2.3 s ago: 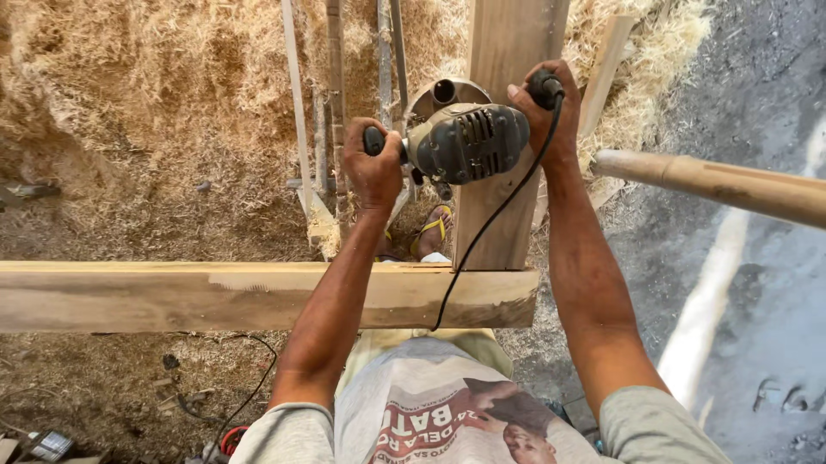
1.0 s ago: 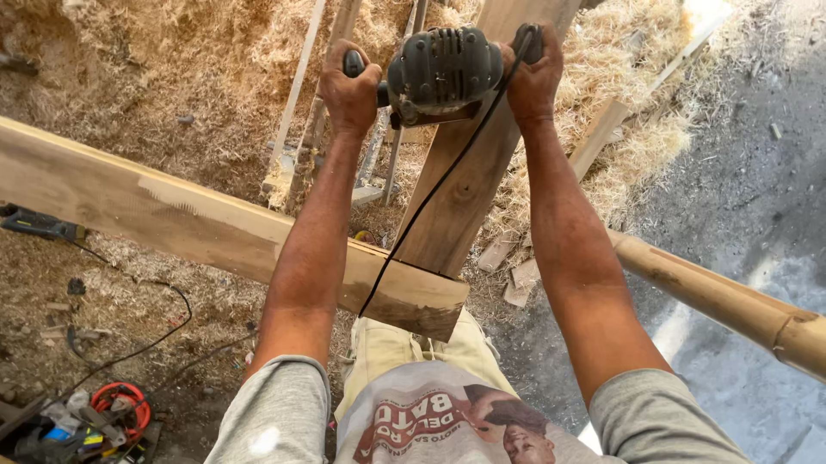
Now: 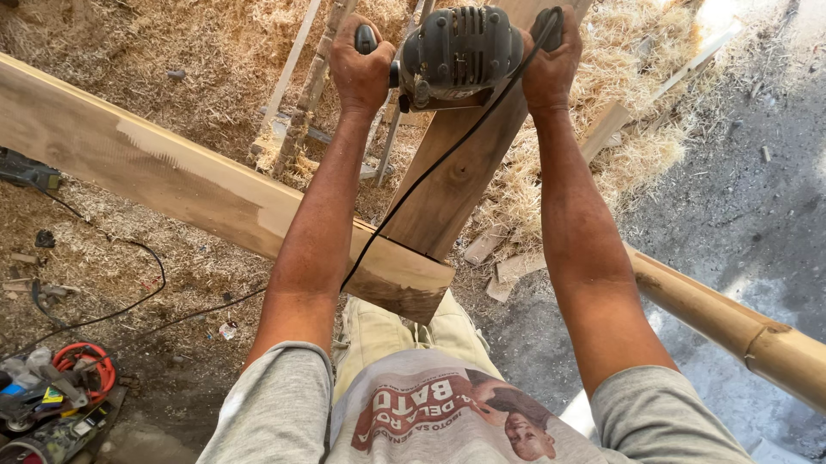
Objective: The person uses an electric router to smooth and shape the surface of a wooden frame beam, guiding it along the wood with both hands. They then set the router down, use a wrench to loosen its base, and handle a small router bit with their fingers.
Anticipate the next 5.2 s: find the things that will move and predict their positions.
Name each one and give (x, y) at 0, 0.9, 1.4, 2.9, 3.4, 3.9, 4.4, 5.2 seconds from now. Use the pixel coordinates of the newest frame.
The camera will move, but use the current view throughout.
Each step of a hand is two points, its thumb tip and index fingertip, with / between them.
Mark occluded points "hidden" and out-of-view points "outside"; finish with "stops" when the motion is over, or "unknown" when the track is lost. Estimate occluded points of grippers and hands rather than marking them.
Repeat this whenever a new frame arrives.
gray-green electric router: (458, 57) (460, 63) (460, 64) (465, 69) (466, 69) (465, 75) (465, 80) (464, 86)
left hand: (379, 49)/(373, 46) (381, 54)/(375, 53) (382, 55)/(375, 53) (386, 58)/(379, 56) (386, 60)/(378, 58) (386, 65)/(378, 64) (387, 71)/(380, 69) (387, 76)/(379, 74)
right hand: (519, 29)/(537, 34) (522, 37)/(538, 36) (522, 37)/(538, 40) (530, 42)/(542, 46) (528, 43)/(543, 50) (526, 47)/(542, 53) (526, 54)/(540, 63) (526, 61)/(540, 69)

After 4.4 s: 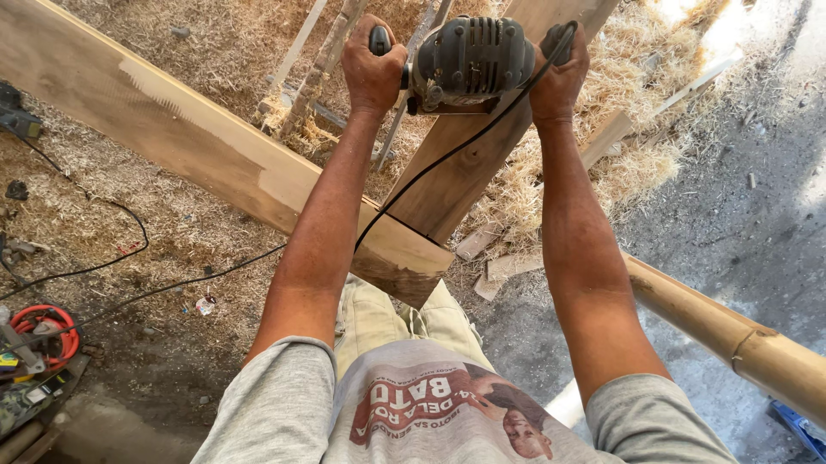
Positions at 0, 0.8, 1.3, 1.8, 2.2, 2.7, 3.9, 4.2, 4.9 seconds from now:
gray-green electric router: (470, 63) (468, 70) (468, 74) (462, 82) (460, 88) (457, 95) (459, 103) (463, 105) (451, 58)
left hand: (392, 49)/(385, 46) (391, 54)/(384, 51) (391, 58)/(384, 55) (391, 70)/(382, 65) (391, 74)/(383, 72) (390, 81)/(381, 79) (391, 87)/(384, 84) (396, 86)/(391, 83) (380, 9)/(382, 27)
right hand: (532, 41)/(546, 51) (532, 47)/(546, 57) (531, 47)/(545, 56) (521, 57)/(539, 67) (517, 64)/(537, 73) (515, 70)/(533, 78) (516, 76)/(529, 77) (520, 70)/(531, 73) (525, 14)/(531, 28)

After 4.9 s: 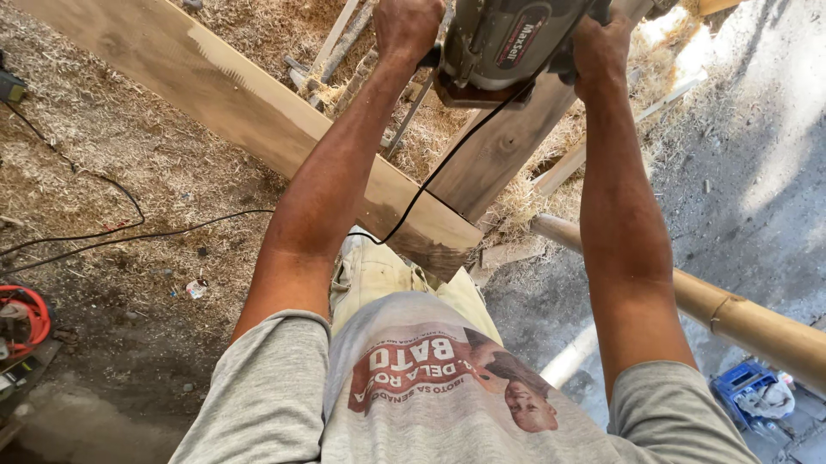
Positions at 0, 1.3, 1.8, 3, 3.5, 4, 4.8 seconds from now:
gray-green electric router: (503, 41) (311, 120) (306, 136) (296, 141) stops
left hand: outside/(431, 8) (257, 111)/(247, 101) (230, 100)/(204, 87) (442, 262)/(446, 248) (492, 270)/(489, 260) (460, 172)/(455, 169) (412, 93)/(405, 87)
right hand: (567, 8)/(569, 22) (371, 123)/(378, 145) (367, 138)/(369, 156) (471, 217)/(455, 221) (509, 242)/(501, 245) (495, 175)/(491, 178) (468, 128)/(467, 130)

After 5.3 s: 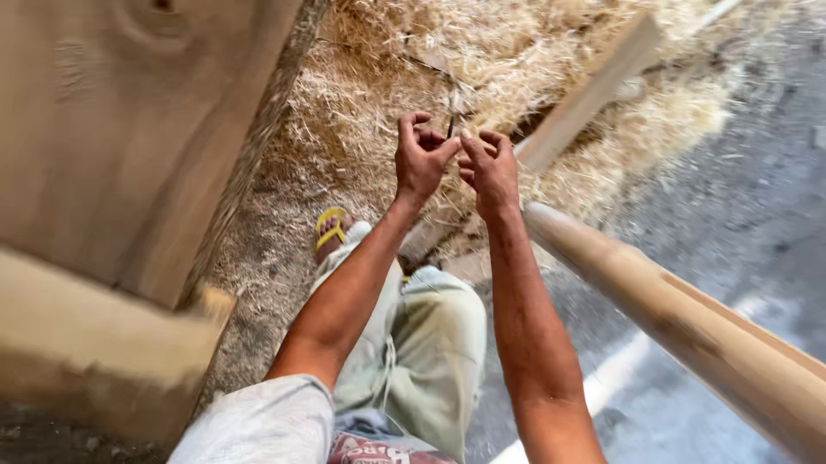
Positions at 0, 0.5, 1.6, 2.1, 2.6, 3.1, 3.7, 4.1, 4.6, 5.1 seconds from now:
small dark router bit: (450, 126) hidden outside stops
thin metal pin: hidden (378, 271) (181, 274) (6, 276) hidden hidden hidden outside outside outside
left hand: (460, 134)/(429, 111) (421, 319)/(339, 264) (90, 300)/(54, 250) outside/(12, 285) outside outside outside outside outside outside
right hand: (467, 133)/(476, 131) (400, 278)/(398, 239) (113, 262)/(179, 239) outside/(32, 264) outside outside outside outside outside outside

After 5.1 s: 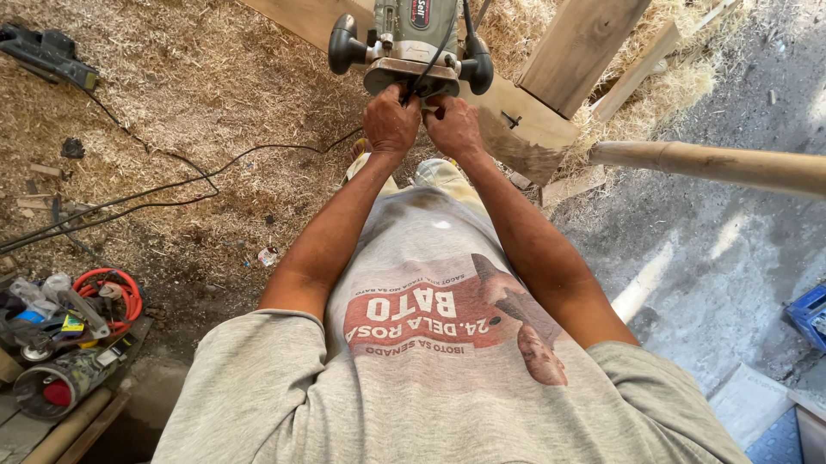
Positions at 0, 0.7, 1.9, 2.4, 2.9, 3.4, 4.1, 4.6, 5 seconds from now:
gray-green electric router: (413, 35) (413, 35) (444, 56) (442, 58) (439, 50) (430, 44) (426, 36) (432, 16) (432, 16)
thin metal pin: (430, 110) hidden hidden hidden hidden hidden hidden hidden (284, 148)
left hand: (416, 92)/(406, 93) (410, 106)/(399, 92) (412, 27)/(395, 47) (414, 36)/(389, 41) (410, 36)/(413, 5) (397, 36)/(379, 5) (374, 57)/(350, 47) (334, 36)/(288, 12) (262, 144)/(243, 136)
right hand: (427, 111)/(427, 102) (428, 102)/(433, 104) (455, 39)/(477, 56) (451, 40)/(481, 52) (463, 34)/(498, 48) (458, 58)/(466, 47) (432, 74)/(445, 82) (413, 105)/(423, 108) (295, 176)/(297, 165)

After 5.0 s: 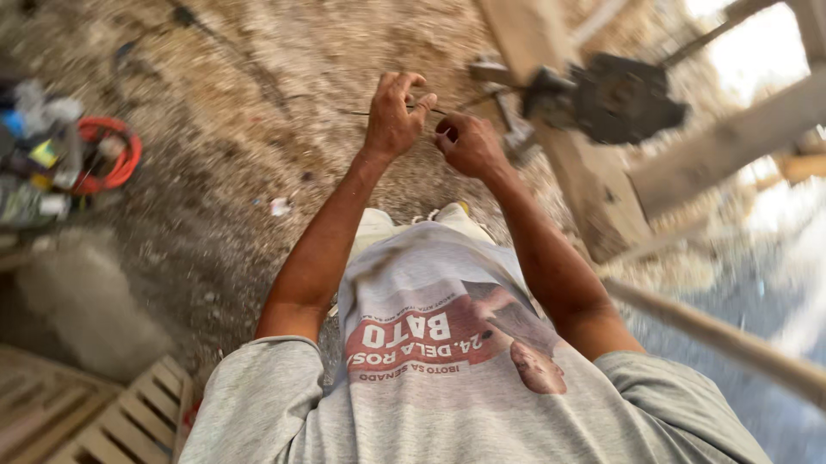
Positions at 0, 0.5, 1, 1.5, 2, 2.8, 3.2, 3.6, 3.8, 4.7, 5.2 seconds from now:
silver adjustable wrench: hidden hidden hidden hidden hidden outside outside (104, 242) (165, 271) (356, 223) (431, 198)
thin metal pin: (440, 112) (151, 179) (44, 193) outside outside hidden hidden hidden hidden hidden hidden
left hand: (430, 98)/(417, 83) (145, 184)/(144, 185) (11, 227)/(14, 230) outside outside outside outside (44, 185)/(71, 183) (152, 219)/(168, 215) (403, 184)/(411, 192) (469, 162)/(476, 167)
right hand: (433, 138)/(436, 132) (150, 187)/(158, 177) outside outside outside outside outside (94, 199)/(110, 216) (150, 238)/(161, 238) (381, 210)/(376, 198) (455, 177)/(449, 172)

